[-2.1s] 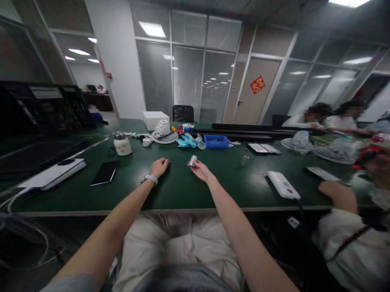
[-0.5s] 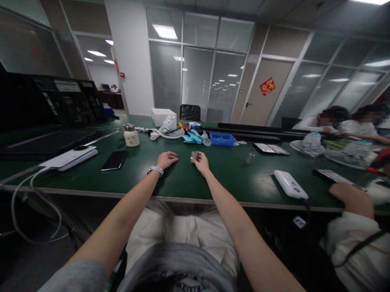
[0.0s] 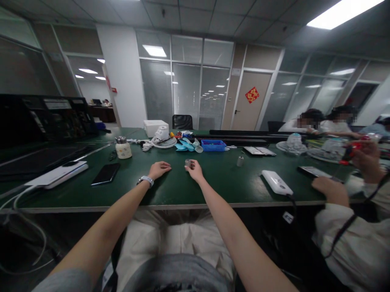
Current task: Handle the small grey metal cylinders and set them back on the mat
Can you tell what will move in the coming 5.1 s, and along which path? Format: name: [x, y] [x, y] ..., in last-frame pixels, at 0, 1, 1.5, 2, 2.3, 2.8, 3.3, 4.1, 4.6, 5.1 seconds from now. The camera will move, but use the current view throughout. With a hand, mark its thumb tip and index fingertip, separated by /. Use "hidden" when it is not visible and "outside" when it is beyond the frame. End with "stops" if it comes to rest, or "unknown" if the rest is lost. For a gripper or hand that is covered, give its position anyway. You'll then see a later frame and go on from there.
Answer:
grey metal cylinder: [188, 164] [240, 164] stops
grey metal cylinder: [240, 161] [240, 161] [240, 161] [240, 161] [240, 161] [240, 161] [240, 161] [238, 157] [237, 155] [172, 165]
left hand: [171, 168]/[169, 166] [172, 170]/[170, 167] [171, 167]/[169, 165] [159, 157]/[162, 163] [160, 158]/[163, 164] [161, 159]/[163, 164] [162, 159]/[163, 165] [162, 159]/[164, 165] [163, 160]/[164, 165] [165, 158]/[166, 161]
right hand: [185, 167]/[188, 161] [237, 165]/[244, 162] [226, 160]/[233, 153] [168, 169]/[168, 170] [186, 169]/[187, 165] [194, 162]/[193, 162] [243, 161]/[242, 159] [237, 158]/[243, 156] [233, 156]/[237, 155] [171, 163]/[172, 153]

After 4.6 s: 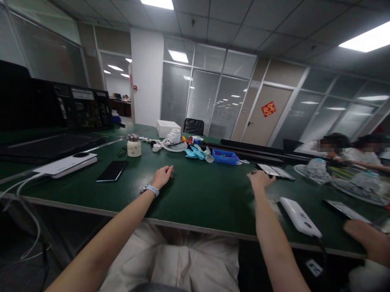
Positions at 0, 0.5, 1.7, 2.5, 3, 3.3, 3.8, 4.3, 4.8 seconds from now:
grey metal cylinder: [253, 174] [183, 174] [184, 176] [185, 174] [193, 171] stops
left hand: [173, 166]/[173, 172] [176, 166]/[176, 168] [175, 174]/[173, 175] [169, 165]/[170, 169] stops
right hand: [249, 174]/[253, 173] [181, 172]/[183, 161] [179, 181]/[183, 174] [181, 176]/[183, 172] [195, 167]/[190, 169] stops

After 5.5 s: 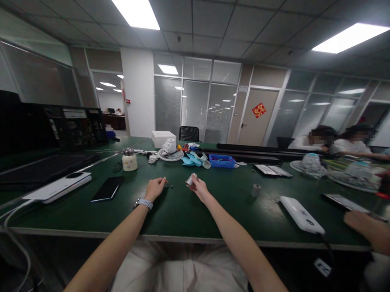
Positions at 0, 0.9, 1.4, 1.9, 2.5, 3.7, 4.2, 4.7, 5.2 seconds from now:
grey metal cylinder: [256, 191] [256, 191] [256, 191] [242, 176] hidden hidden hidden [231, 168] [172, 185]
grey metal cylinder: [191, 180] hidden hidden [237, 179] hidden [243, 183] stops
small dark metal pin: [172, 187] [172, 187] [172, 187] [172, 187] [172, 187] [244, 175] hidden hidden hidden
left hand: [166, 177]/[167, 182] [166, 178]/[167, 183] [166, 178]/[167, 183] [166, 178]/[167, 183] [165, 177]/[166, 182] [164, 178]/[165, 182] [164, 178]/[165, 182] [165, 178]/[166, 182] [173, 178]/[174, 179]

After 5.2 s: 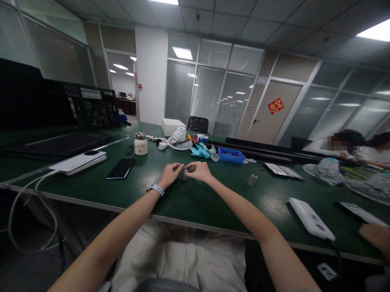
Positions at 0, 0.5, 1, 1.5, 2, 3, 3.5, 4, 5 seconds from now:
grey metal cylinder: [186, 173] [189, 175] [189, 176] [194, 177] [195, 177] [198, 176] [202, 173] [206, 174] [205, 172]
left hand: [183, 166]/[183, 167] [188, 170]/[186, 165] [183, 171]/[179, 165] [184, 176]/[182, 169] [178, 164]/[178, 171] [177, 165]/[177, 172] [178, 165]/[177, 171] [178, 166]/[178, 172] [174, 167]/[178, 169]
right hand: [186, 173]/[186, 168] [182, 180]/[188, 168] [184, 180]/[188, 176] [189, 182]/[193, 178] [189, 181]/[194, 178] [193, 179]/[197, 174] [200, 172]/[203, 171] [207, 167]/[206, 171] [203, 170]/[204, 171]

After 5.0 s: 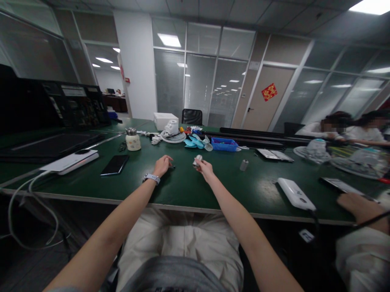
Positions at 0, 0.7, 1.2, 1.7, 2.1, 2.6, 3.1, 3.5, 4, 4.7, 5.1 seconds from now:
grey metal cylinder: [197, 161] [250, 167] stops
grey metal cylinder: [244, 165] [244, 165] [244, 165] [244, 165] [244, 165] [244, 165] [244, 165] [245, 164] [238, 158] [182, 162] [182, 165]
small dark metal pin: [174, 167] [174, 167] [174, 167] [172, 167] [238, 153] [248, 163] [249, 163] hidden hidden hidden hidden
left hand: [168, 159]/[172, 161] [167, 161]/[171, 163] [166, 160]/[170, 162] [164, 159]/[169, 162] [166, 160]/[170, 162] [166, 160]/[170, 163] [166, 160]/[170, 163] [166, 160]/[171, 163] [168, 160]/[172, 164] [182, 159]/[183, 159] [182, 158]/[182, 159]
right hand: [195, 160]/[197, 160] [246, 165]/[253, 163] [229, 160]/[235, 154] [172, 166]/[174, 166] [238, 156]/[236, 153] [253, 164]/[252, 163] [252, 164]/[252, 163] [242, 162]/[247, 160] [230, 155]/[234, 153] [178, 164]/[181, 154] [175, 166]/[180, 160]

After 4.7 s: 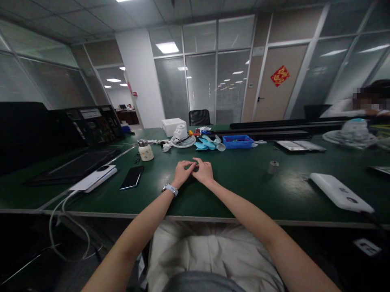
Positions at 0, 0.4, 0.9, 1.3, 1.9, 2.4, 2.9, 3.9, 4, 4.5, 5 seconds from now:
grey metal cylinder: [196, 167] [196, 170] [199, 169] [200, 170] [208, 166] [206, 166] [204, 167] [257, 161] stops
left hand: [195, 164]/[196, 165] [195, 163]/[195, 164] [188, 169]/[187, 170] [184, 164]/[184, 163] [179, 165]/[184, 166] [179, 166]/[185, 167] [180, 166]/[185, 167] [180, 167]/[184, 167] [180, 167]/[184, 166] [178, 167]/[179, 163] [178, 166]/[179, 165]
right hand: [191, 170]/[193, 159] [189, 173]/[192, 166] [194, 172]/[198, 167] [196, 170]/[198, 167] [209, 159]/[202, 165] [209, 160]/[204, 164] [202, 162]/[206, 163] [254, 162]/[260, 157] [256, 161]/[263, 154] [187, 178]/[185, 174] [188, 177]/[186, 172]

